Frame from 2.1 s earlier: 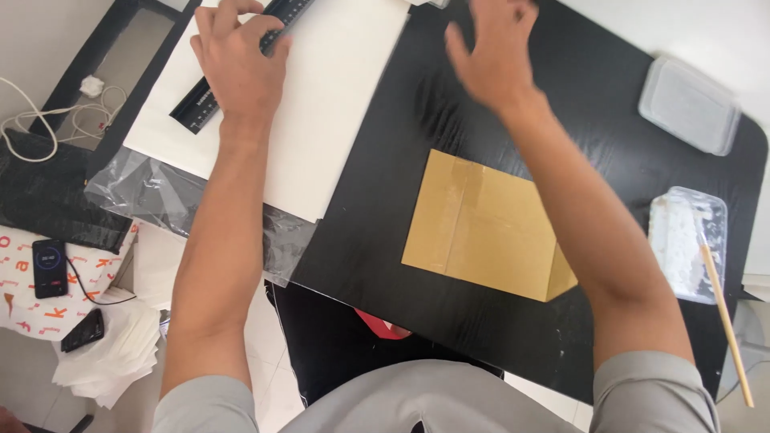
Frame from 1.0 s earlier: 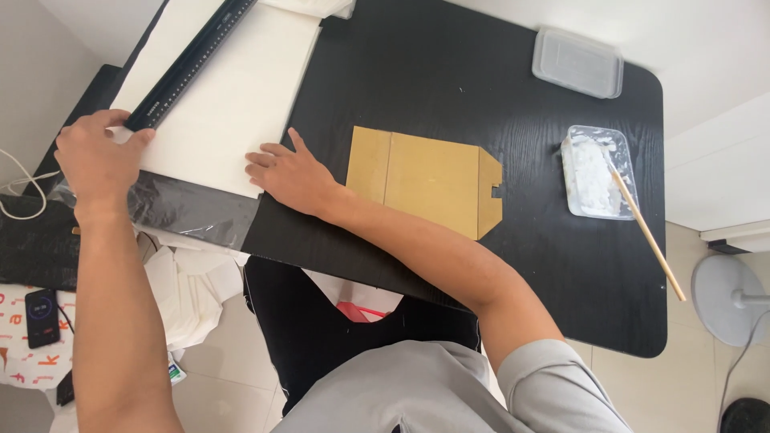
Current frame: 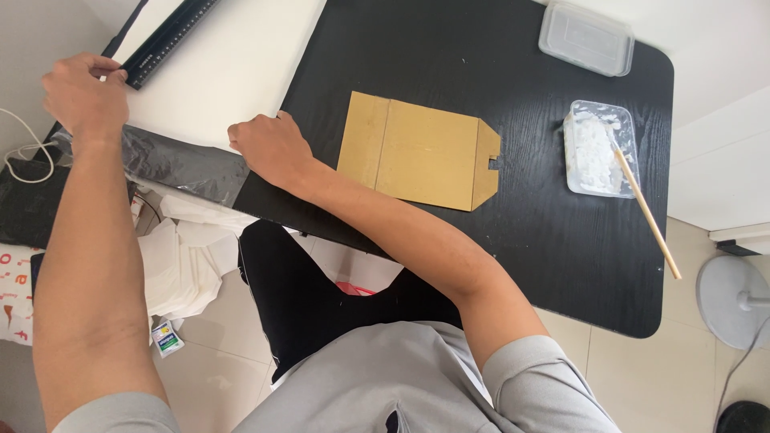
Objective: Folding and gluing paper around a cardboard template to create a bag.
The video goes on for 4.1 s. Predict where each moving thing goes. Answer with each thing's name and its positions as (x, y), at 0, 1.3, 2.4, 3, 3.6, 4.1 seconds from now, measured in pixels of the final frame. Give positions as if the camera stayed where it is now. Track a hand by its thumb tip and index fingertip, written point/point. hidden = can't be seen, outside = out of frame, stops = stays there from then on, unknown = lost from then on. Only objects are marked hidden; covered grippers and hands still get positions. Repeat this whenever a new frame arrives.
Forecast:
black ruler: (178, 32) (153, 42) stops
brown cardboard template: (419, 152) (452, 170) (512, 107) (406, 137) (428, 141) (421, 136)
white paper sheet: (211, 60) (303, 115) (401, 164) (414, 158) (419, 167) (413, 155)
left hand: (119, 74)/(116, 70) (348, 140)/(341, 122) (401, 190)/(405, 177) (396, 183)/(395, 182) (396, 138)/(388, 115) (393, 121)/(383, 97)
right hand: (267, 146)/(255, 152) (415, 240)/(426, 182) (550, 106)/(568, 119) (397, 123)/(400, 104) (444, 132)/(466, 107) (456, 128)/(469, 99)

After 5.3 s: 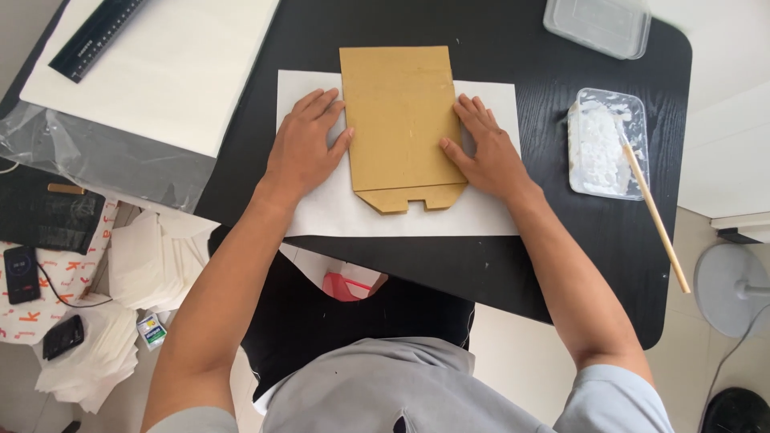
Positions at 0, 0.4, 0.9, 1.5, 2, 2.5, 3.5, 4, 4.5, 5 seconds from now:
brown cardboard template: (402, 126) (400, 125) (403, 126) (404, 122) (407, 120) (405, 114) stops
left hand: (351, 129)/(342, 105) (351, 128)/(343, 103) (349, 129)/(344, 112) (354, 128)/(349, 129) (349, 128)/(351, 115) (343, 122)/(345, 119) (328, 130)/(346, 114) stops
right hand: (439, 140)/(454, 107) (438, 141)/(454, 106) (447, 134)/(455, 106) (478, 142)/(466, 126) (478, 146)/(467, 130) (469, 148)/(463, 129) (465, 150)/(460, 125) stops

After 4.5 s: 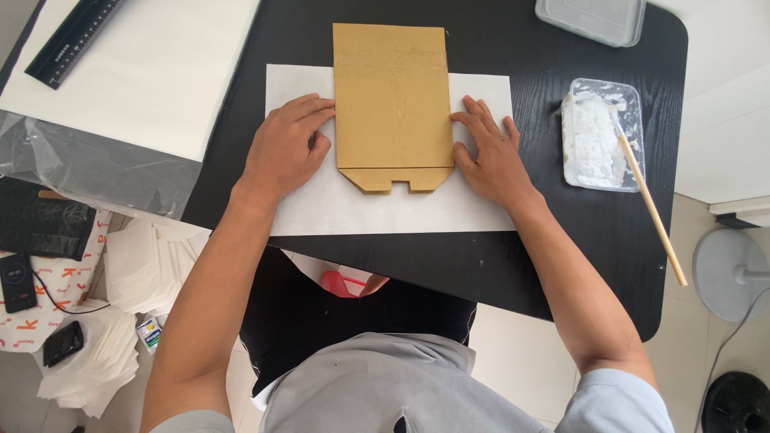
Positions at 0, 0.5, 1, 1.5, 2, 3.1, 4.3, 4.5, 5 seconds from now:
left hand: (318, 132)/(335, 114) (319, 132)/(336, 113) (318, 133)/(336, 114) (319, 132)/(336, 115) (319, 131)/(336, 114) (320, 132)/(335, 113) (320, 133)/(336, 113) (322, 133)/(336, 113) (302, 119)/(288, 92)

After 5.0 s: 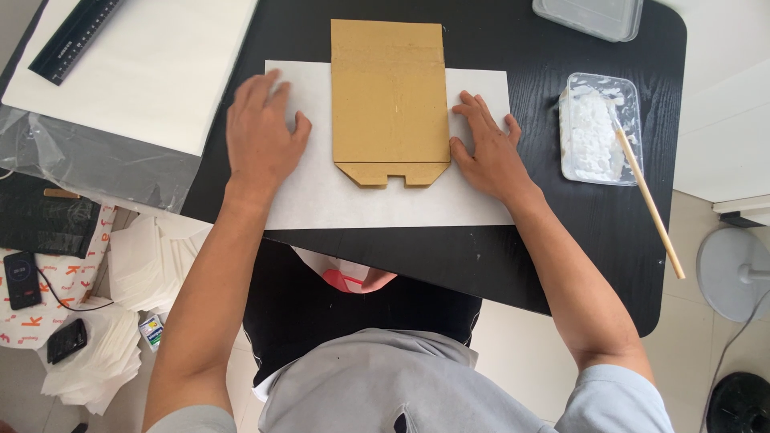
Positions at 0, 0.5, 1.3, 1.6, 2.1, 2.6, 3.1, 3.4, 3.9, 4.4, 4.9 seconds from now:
white paper sheet: (389, 144) (389, 144) (387, 146) (390, 146) (414, 147) (420, 145) stops
left hand: (299, 115)/(286, 89) (301, 114)/(257, 95) (298, 116)/(269, 74) (292, 103)/(279, 94) (378, 88)/(370, 103) (383, 99)/(384, 108) (378, 112)/(390, 92) stops
right hand: (457, 141)/(451, 115) (457, 140)/(450, 115) (456, 141)/(450, 113) (457, 141)/(450, 113) (457, 141)/(450, 113) (458, 140)/(447, 112) (458, 141)/(447, 113) (457, 140)/(448, 113) (469, 130)/(509, 81) (494, 120)/(545, 54) (490, 100)/(500, 115)

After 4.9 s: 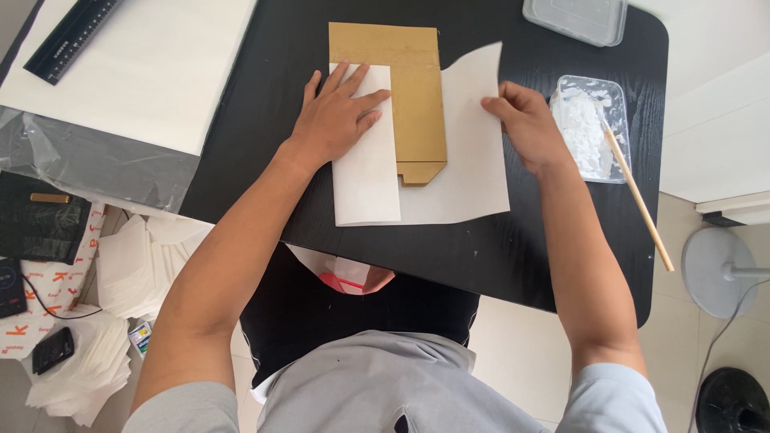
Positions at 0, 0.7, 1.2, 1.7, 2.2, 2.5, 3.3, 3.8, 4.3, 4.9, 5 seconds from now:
white paper sheet: (417, 142) (388, 146) (389, 144) (391, 146) (421, 145) stops
left hand: (377, 112)/(387, 95) (376, 112)/(370, 84) (377, 112)/(386, 80) (375, 112)/(371, 76) (380, 111)/(372, 78) (381, 110)/(373, 78) (376, 111)/(376, 82) (363, 100)/(369, 77) (320, 143)/(341, 115) (310, 207)/(342, 185) (311, 215)/(341, 193)
right hand: (484, 100)/(494, 113) (381, 118)/(392, 93) (377, 130)/(380, 95) (333, 204)/(324, 136) (385, 115)/(392, 74) (385, 111)/(392, 75) (378, 121)/(375, 87) (376, 124)/(375, 89) stops

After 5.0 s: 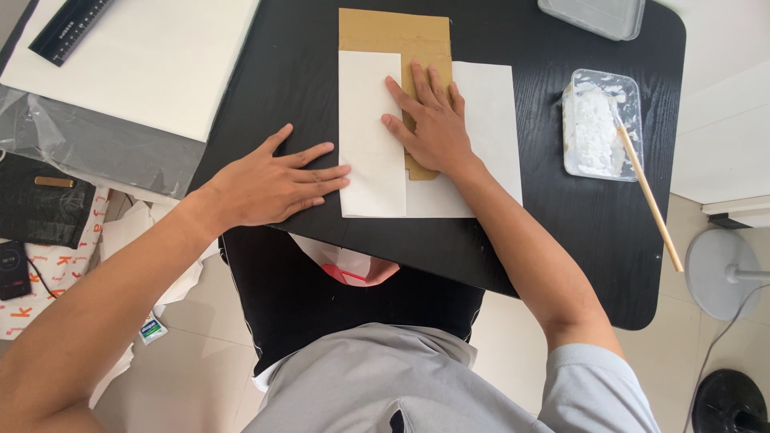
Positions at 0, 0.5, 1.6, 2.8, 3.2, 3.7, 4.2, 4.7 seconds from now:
white paper sheet: (427, 137) (426, 137) (429, 139) (428, 140) (430, 138) (431, 137) (436, 132) (400, 138)
left hand: (318, 204)/(349, 183) (325, 243)/(349, 228) (322, 219)/(354, 199) (372, 115)/(387, 104) stops
right hand: (386, 116)/(387, 79) (385, 116)/(385, 79) (387, 118)/(387, 81) (453, 84)/(459, 54) (484, 99)/(511, 67) (488, 137)/(517, 97) (514, 111)/(522, 115) (402, 123)/(411, 133)

